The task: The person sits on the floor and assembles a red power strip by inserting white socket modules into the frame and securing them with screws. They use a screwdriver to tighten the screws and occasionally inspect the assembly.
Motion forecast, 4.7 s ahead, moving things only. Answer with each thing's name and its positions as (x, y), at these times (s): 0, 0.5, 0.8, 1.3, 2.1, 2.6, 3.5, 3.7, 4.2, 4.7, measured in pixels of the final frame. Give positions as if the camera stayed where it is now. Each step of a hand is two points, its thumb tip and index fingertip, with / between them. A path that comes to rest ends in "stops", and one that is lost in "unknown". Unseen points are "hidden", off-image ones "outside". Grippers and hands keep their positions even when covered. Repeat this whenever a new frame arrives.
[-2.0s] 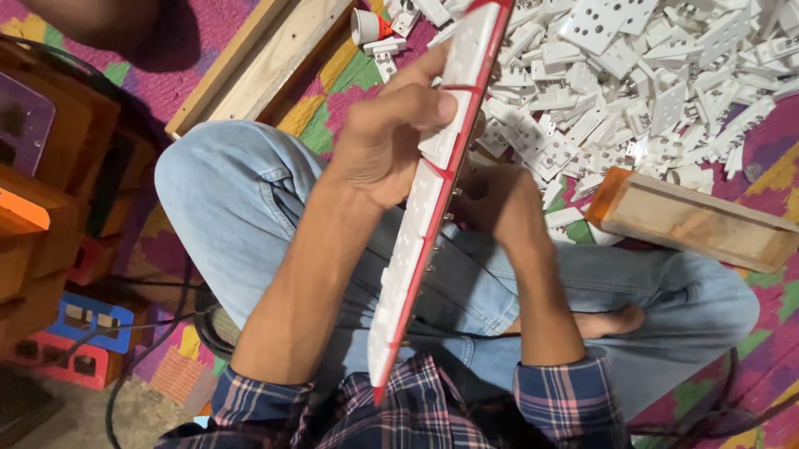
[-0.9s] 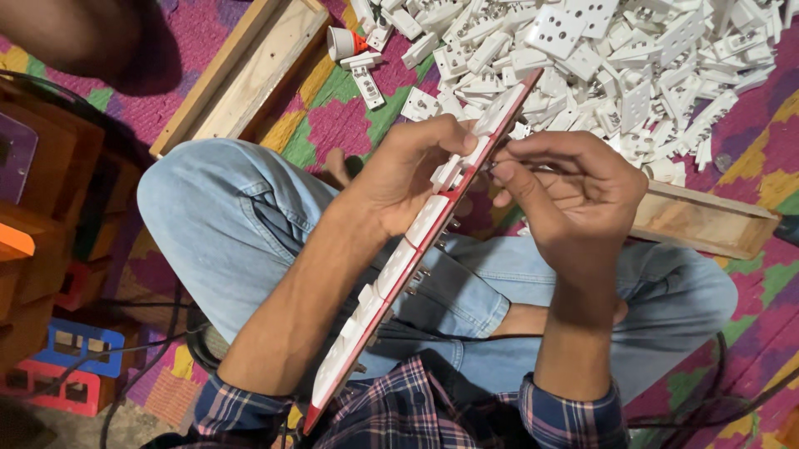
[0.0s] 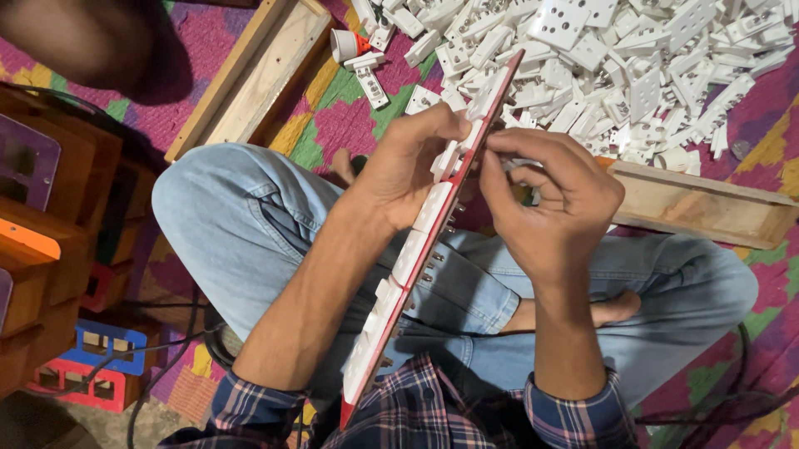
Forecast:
red power strip panel with white sockets: (432, 218) (432, 224) (423, 225) (419, 227) (415, 232) (416, 234) (414, 146) (363, 147) (403, 154) (402, 151)
left hand: (458, 124)/(473, 127) (460, 133)/(474, 135) (452, 139)/(461, 138) (448, 143)/(462, 142) (446, 144)/(465, 141) (445, 146)/(465, 142) (436, 148)/(416, 80) (383, 104)/(374, 57) (418, 137)/(409, 59) (421, 133)/(411, 66)
right hand: (491, 154)/(498, 135) (491, 154)/(496, 142) (481, 166)/(487, 147) (483, 161)/(485, 150) (486, 181)/(485, 162) (488, 174)/(488, 158) (455, 157)/(444, 152) (388, 192)/(387, 185) (364, 162)/(363, 150) (470, 131)/(477, 117)

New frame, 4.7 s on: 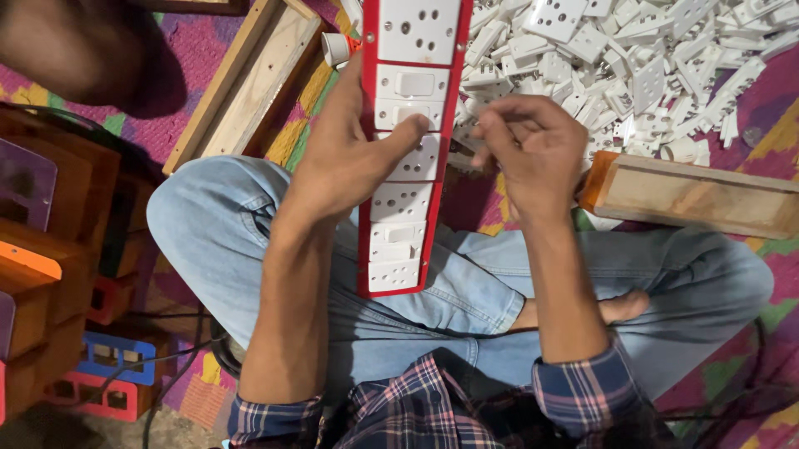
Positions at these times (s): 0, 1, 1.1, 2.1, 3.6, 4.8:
red power strip panel with white sockets: (407, 143) (418, 164) (419, 166) (424, 166) (410, 196) (431, 211)
left hand: (426, 123)/(413, 52) (434, 127)/(424, 72) (432, 127)/(421, 75) (418, 107)/(412, 80) (414, 145)/(466, 100) (450, 129)/(475, 141)
right hand: (478, 119)/(485, 104) (448, 144)/(453, 125) (447, 144)/(452, 126) (450, 143)/(453, 128) (429, 191)/(431, 180) (488, 151)/(485, 141)

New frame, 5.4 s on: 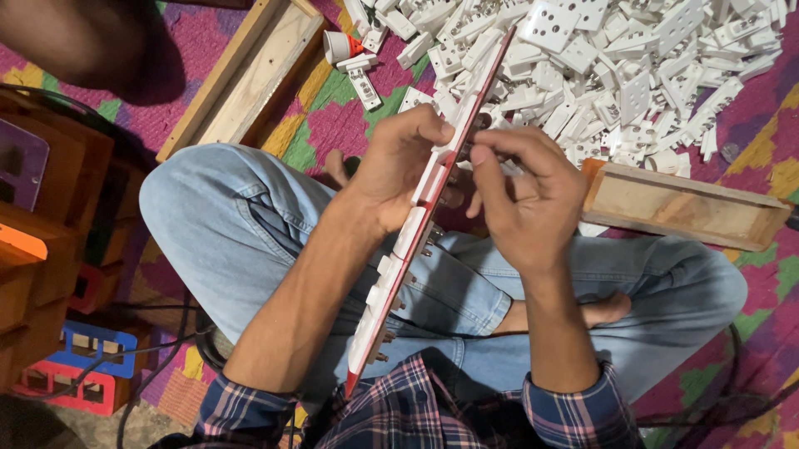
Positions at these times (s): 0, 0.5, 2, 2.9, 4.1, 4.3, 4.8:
red power strip panel with white sockets: (424, 206) (427, 213) (430, 130) (450, 113) (437, 114) (399, 110) (411, 121)
left hand: (443, 125)/(463, 137) (448, 132)/(470, 141) (424, 109)/(442, 97) (463, 116)/(455, 70) (464, 107)/(446, 57) (408, 81)/(422, 49) (401, 82)/(436, 105)
right hand: (477, 156)/(478, 140) (496, 155)/(494, 142) (387, 187)/(386, 154) (445, 145)/(436, 122) (483, 154)/(475, 146) (440, 183)/(442, 190) (456, 171)/(454, 160)

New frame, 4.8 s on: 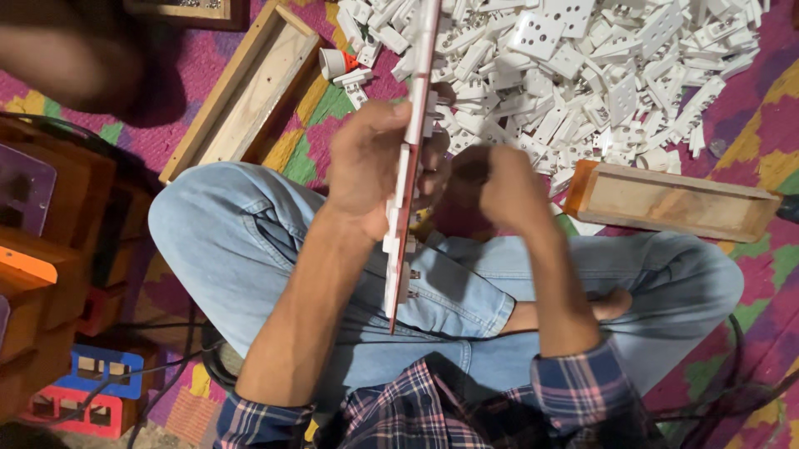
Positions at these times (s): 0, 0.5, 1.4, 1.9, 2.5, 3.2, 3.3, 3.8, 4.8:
red power strip panel with white sockets: (412, 137) (469, 160) (470, 161) (467, 164) (462, 162) (451, 170) (450, 158) (402, 114) (416, 72)
left hand: (401, 102)/(435, 120) (462, 137)/(485, 165) (462, 137)/(494, 155) (462, 135)/(488, 157) (454, 128)/(476, 158) (449, 127)/(472, 157) (446, 125)/(471, 154) (382, 94)/(411, 89) (436, 105)/(370, 27)
right hand: (456, 180)/(454, 170) (511, 157)/(546, 127) (493, 163)/(527, 137) (517, 173)/(541, 141) (489, 196)/(512, 147) (486, 203)/(514, 169) (489, 195)/(517, 160) (448, 149)/(452, 134) (472, 115)/(468, 107)

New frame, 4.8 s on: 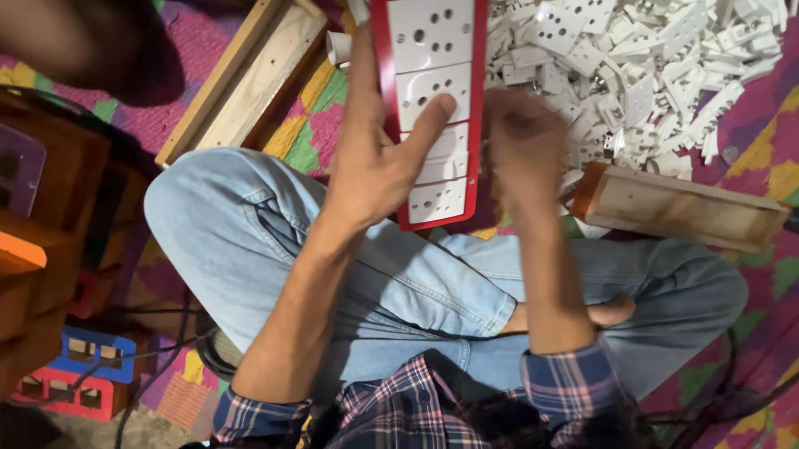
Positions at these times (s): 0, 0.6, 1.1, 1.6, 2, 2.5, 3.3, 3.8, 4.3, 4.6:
red power strip panel with white sockets: (431, 69) (458, 58) (437, 64) (394, 78) (442, 98) (491, 113) (484, 101) (485, 106) (480, 111) (473, 111)
left hand: (450, 104)/(385, 18) (463, 118)/(419, 36) (459, 119)/(394, 14) (381, 89)/(413, 22) (419, 107)/(455, 90) (461, 138)/(500, 118) (460, 129)/(490, 120) (462, 130)/(490, 121) (454, 124)/(474, 137) (453, 122)/(475, 140)
right hand: (484, 114)/(480, 106) (492, 116)/(495, 111) (472, 153)/(460, 154) (435, 187)/(435, 191) (502, 153)/(506, 137) (501, 159)/(506, 154) (492, 152)/(500, 135) (511, 128)/(511, 128) (498, 162)/(499, 134) (500, 162)/(500, 135)

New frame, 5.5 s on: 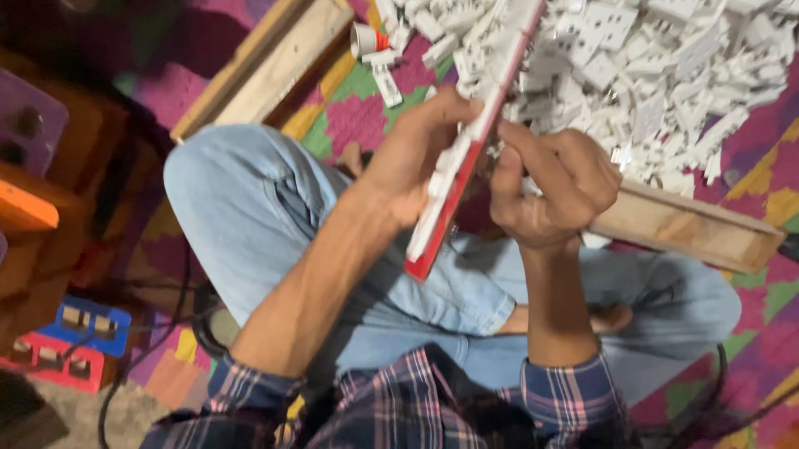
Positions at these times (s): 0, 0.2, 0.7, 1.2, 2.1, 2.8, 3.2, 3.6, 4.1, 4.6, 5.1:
red power strip panel with white sockets: (489, 94) (491, 101) (450, 72) (492, 68) (479, 45) (504, 58) (423, 54) (422, 56) (488, 72) (529, 101) (496, 90)
left hand: (471, 105)/(492, 122) (461, 103)/(486, 112) (464, 115)/(444, 14) (506, 151)/(435, 5) (494, 125)/(428, 14) (488, 145)/(460, 42) (457, 101)/(376, 6) (457, 105)/(391, 3) (450, 137)/(503, 63) (472, 160)/(530, 102) (458, 140)/(517, 76)
right hand: (505, 151)/(504, 129) (531, 131)/(525, 117) (402, 164)/(413, 147) (410, 147)/(430, 105) (505, 115)/(514, 103) (507, 123)/(516, 130) (477, 157)/(471, 151) (435, 171)/(442, 143) (521, 155)/(543, 141) (515, 167)/(534, 161) (486, 169)/(509, 141)

